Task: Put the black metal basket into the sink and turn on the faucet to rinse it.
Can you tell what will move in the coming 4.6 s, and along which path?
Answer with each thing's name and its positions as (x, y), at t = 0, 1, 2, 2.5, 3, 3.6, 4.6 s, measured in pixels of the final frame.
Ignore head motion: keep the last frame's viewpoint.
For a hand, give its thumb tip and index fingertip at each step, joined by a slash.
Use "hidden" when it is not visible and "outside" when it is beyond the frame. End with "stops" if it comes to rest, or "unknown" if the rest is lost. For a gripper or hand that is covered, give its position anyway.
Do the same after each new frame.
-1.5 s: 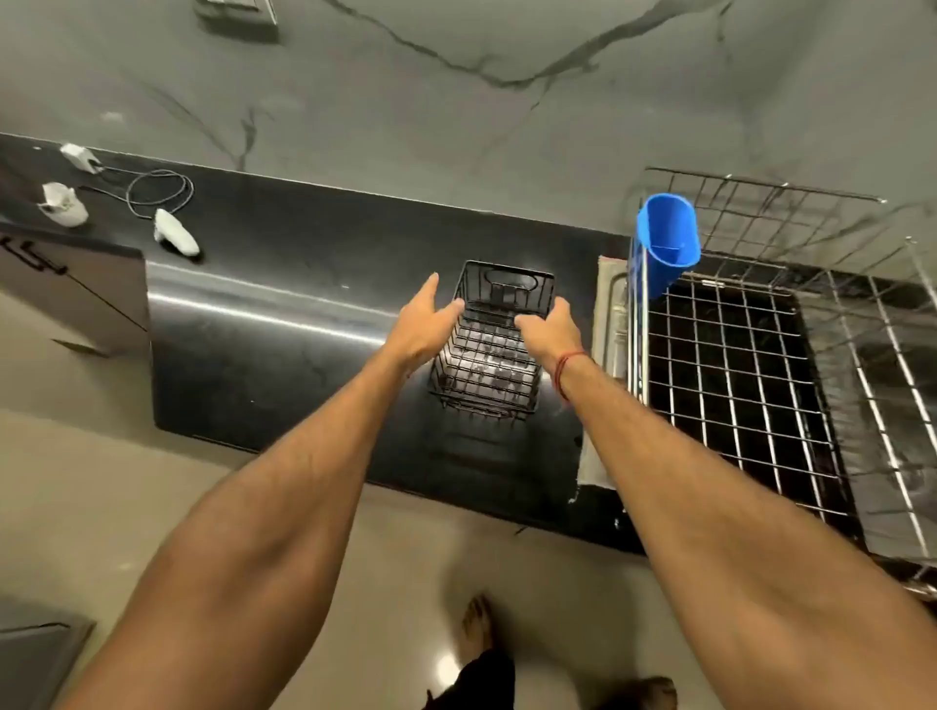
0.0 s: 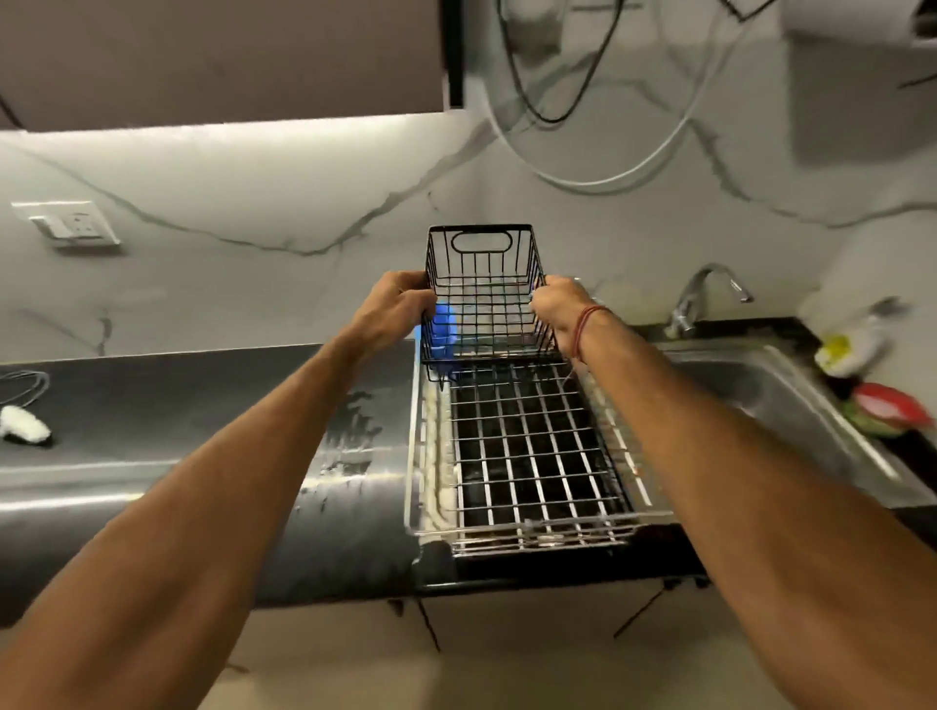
black wire basket: (485, 300) (797, 393) (739, 428) (731, 434) stops
left hand: (430, 306)/(437, 313) (726, 389)/(725, 380) (699, 443)/(692, 427) (694, 452)/(681, 433) (705, 390)/(684, 358) (684, 350)/(692, 320) (688, 429)/(673, 420)
right hand: (541, 317)/(529, 296) (829, 403)/(813, 363) (770, 444)/(750, 409) (749, 446)/(742, 415) (749, 370)/(748, 343) (752, 356)/(742, 332) (704, 418)/(686, 387)

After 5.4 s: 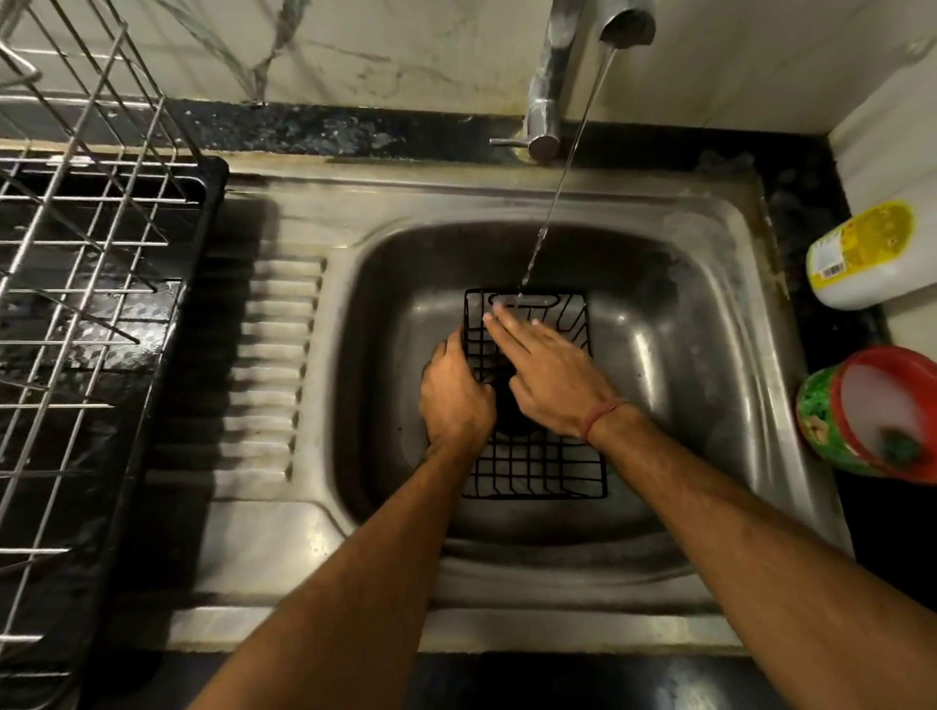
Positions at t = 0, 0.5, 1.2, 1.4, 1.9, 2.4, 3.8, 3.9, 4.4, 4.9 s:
black wire basket: (531, 395) (529, 393) (526, 390) (526, 388) (521, 384) (531, 387) (538, 343) (539, 347) (519, 344) (515, 342)
left hand: (487, 366)/(469, 333) (486, 377)/(465, 332) (478, 382)/(445, 330) (477, 382)/(444, 331) (470, 390)/(424, 332) (508, 286)/(488, 297) (434, 348)/(426, 319) (434, 354)/(418, 314) (415, 335)/(411, 330) (409, 336)/(407, 335)
right hand: (517, 372)/(498, 312) (504, 373)/(516, 329) (485, 379)/(503, 327) (494, 368)/(514, 319) (477, 377)/(516, 324) (487, 386)/(505, 324) (503, 364)/(512, 315) (483, 378)/(488, 326) (532, 347)/(556, 304) (483, 362)/(498, 313)

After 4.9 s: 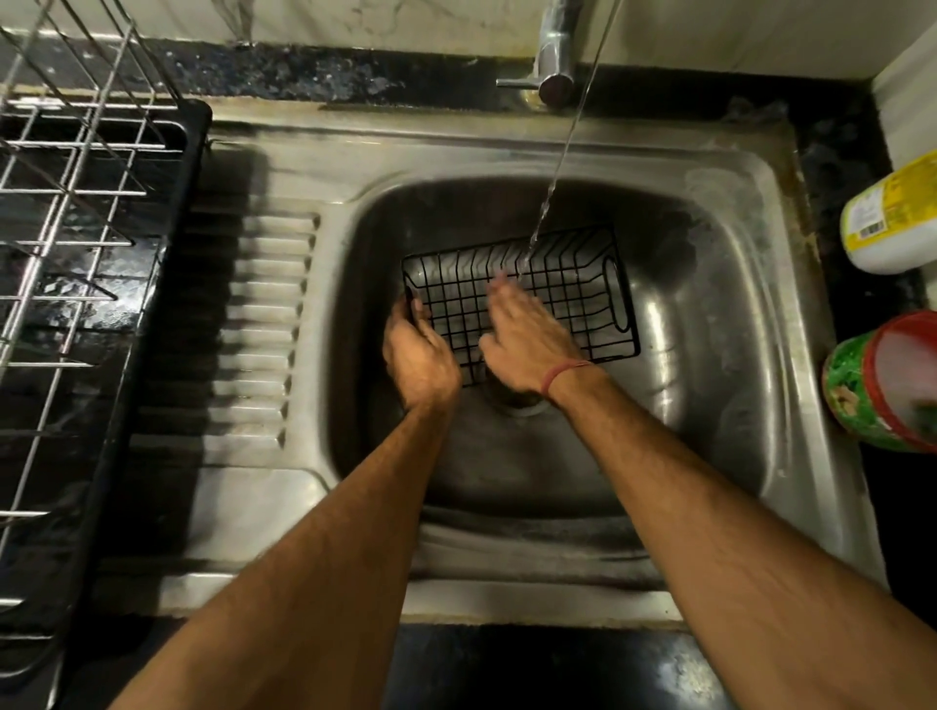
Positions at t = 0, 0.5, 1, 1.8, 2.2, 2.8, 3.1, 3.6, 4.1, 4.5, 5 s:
black wire basket: (521, 306) (518, 308) (531, 303) (543, 298) (517, 307) (520, 342) (530, 347) (514, 340) (521, 340) stops
left hand: (409, 301)/(408, 301) (406, 307)/(406, 305) (422, 281)/(418, 274) (429, 273)/(435, 263) (408, 308)/(403, 307) (468, 317)/(472, 289) (470, 333)/(479, 286) (463, 357)/(457, 314) (472, 362)/(457, 319) stops
right hand: (487, 329)/(504, 279) (505, 328)/(521, 275) (510, 326)/(511, 270) (528, 312)/(531, 264) (473, 341)/(529, 278) (505, 371)/(499, 299) (508, 334)/(505, 286) (487, 327)/(512, 281) (492, 324)/(514, 278) (478, 334)/(503, 281) (488, 323)/(515, 277)

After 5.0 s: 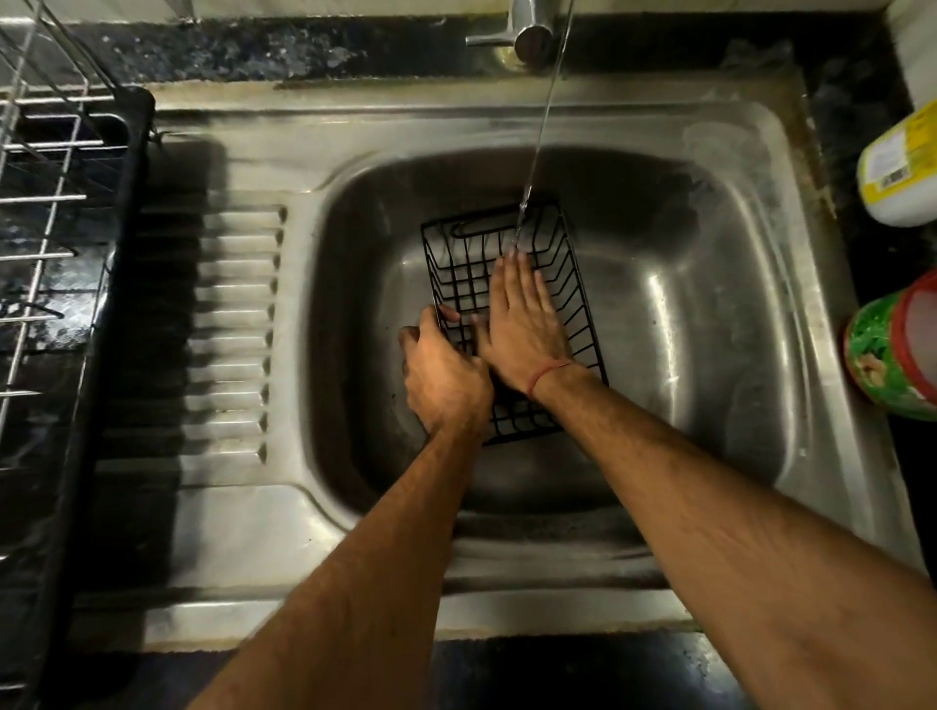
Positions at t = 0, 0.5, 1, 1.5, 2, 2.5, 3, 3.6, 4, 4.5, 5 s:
black wire basket: (514, 319) (517, 328) (532, 337) (529, 332) (532, 291) (526, 289) (513, 277) (511, 284) (510, 282) (504, 284) (501, 284)
left hand: (470, 352)/(452, 312) (458, 310)/(411, 259) (460, 309)/(413, 222) (471, 261)/(455, 264) (430, 259)/(440, 307) (416, 250)/(429, 300) (403, 242)/(415, 284) (398, 256)/(408, 290) (397, 253)/(409, 290) (385, 259)/(396, 293) (385, 258)/(402, 299)
right hand: (480, 310)/(506, 258) (473, 320)/(502, 265) (469, 320)/(499, 260) (470, 341)/(460, 276) (479, 340)/(502, 278) (469, 348)/(476, 278) (510, 313)/(532, 248) (490, 324)/(498, 260) (488, 313)/(520, 245) (450, 334)/(458, 266) (499, 301)/(528, 250)

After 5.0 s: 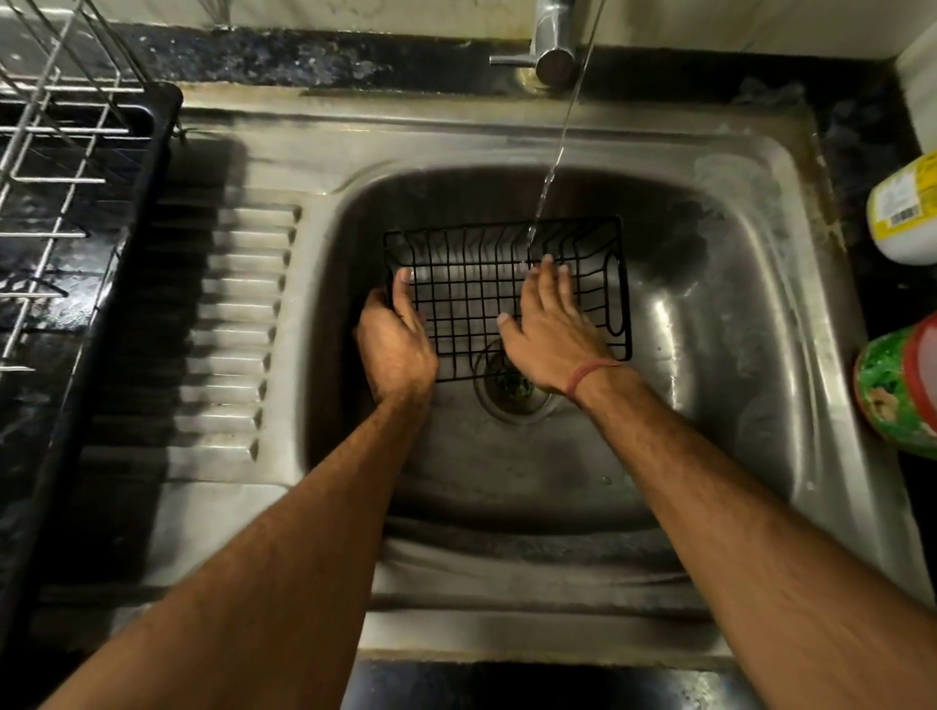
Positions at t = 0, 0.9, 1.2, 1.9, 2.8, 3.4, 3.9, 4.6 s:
black wire basket: (508, 299) (493, 308) (498, 321) (514, 354) (530, 341) (534, 340) (542, 347) (552, 332)
left hand: (394, 265)/(408, 307) (395, 321)/(369, 324) (452, 284)/(459, 219) (457, 316)/(471, 308) (471, 356)/(464, 319) (470, 354)/(467, 322) (467, 304)/(427, 237) (466, 241)/(452, 278)
right hand: (505, 316)/(536, 268) (486, 335)/(506, 271) (487, 353)/(497, 280) (464, 355)/(488, 287) (483, 347)/(493, 287) (497, 328)/(526, 278) (481, 354)/(498, 292) (462, 329)/(464, 287)

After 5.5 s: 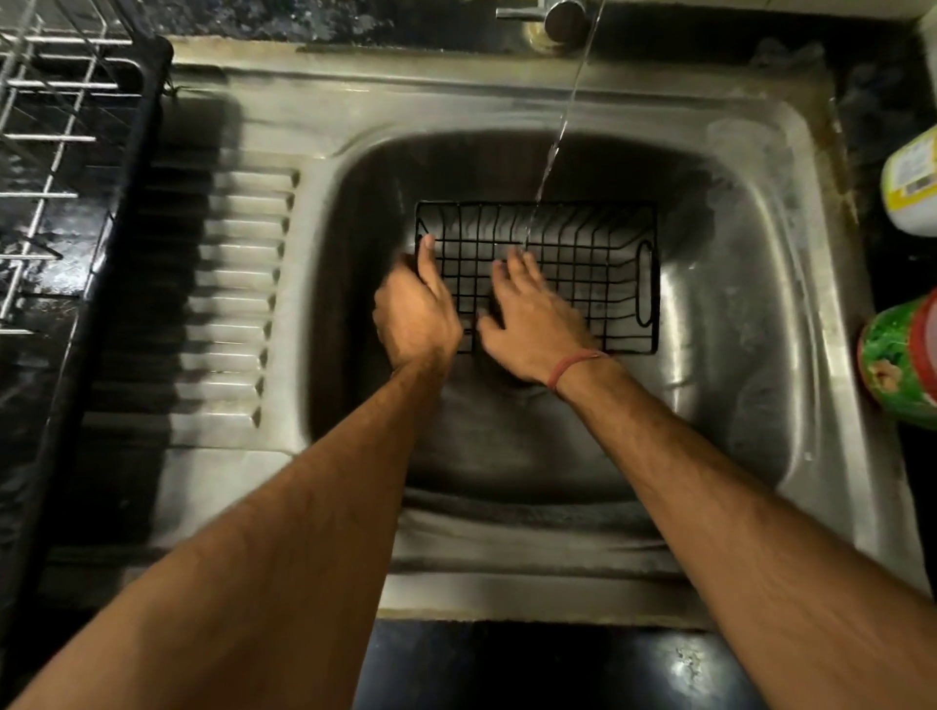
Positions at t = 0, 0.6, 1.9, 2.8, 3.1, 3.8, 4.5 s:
black wire basket: (537, 277) (526, 271) (522, 268) (522, 265) (519, 269) stops
left hand: (423, 234)/(425, 264) (408, 233)/(413, 260) (403, 224)/(409, 249) (404, 224)/(404, 246) (399, 230)/(401, 250) (393, 237)/(396, 260) (393, 239)/(396, 259)
right hand: (481, 308)/(500, 253) (489, 307)/(506, 252) (510, 282)/(531, 235) (470, 300)/(496, 240) (485, 292)/(520, 236) (492, 290)/(533, 231) (490, 303)/(505, 244)

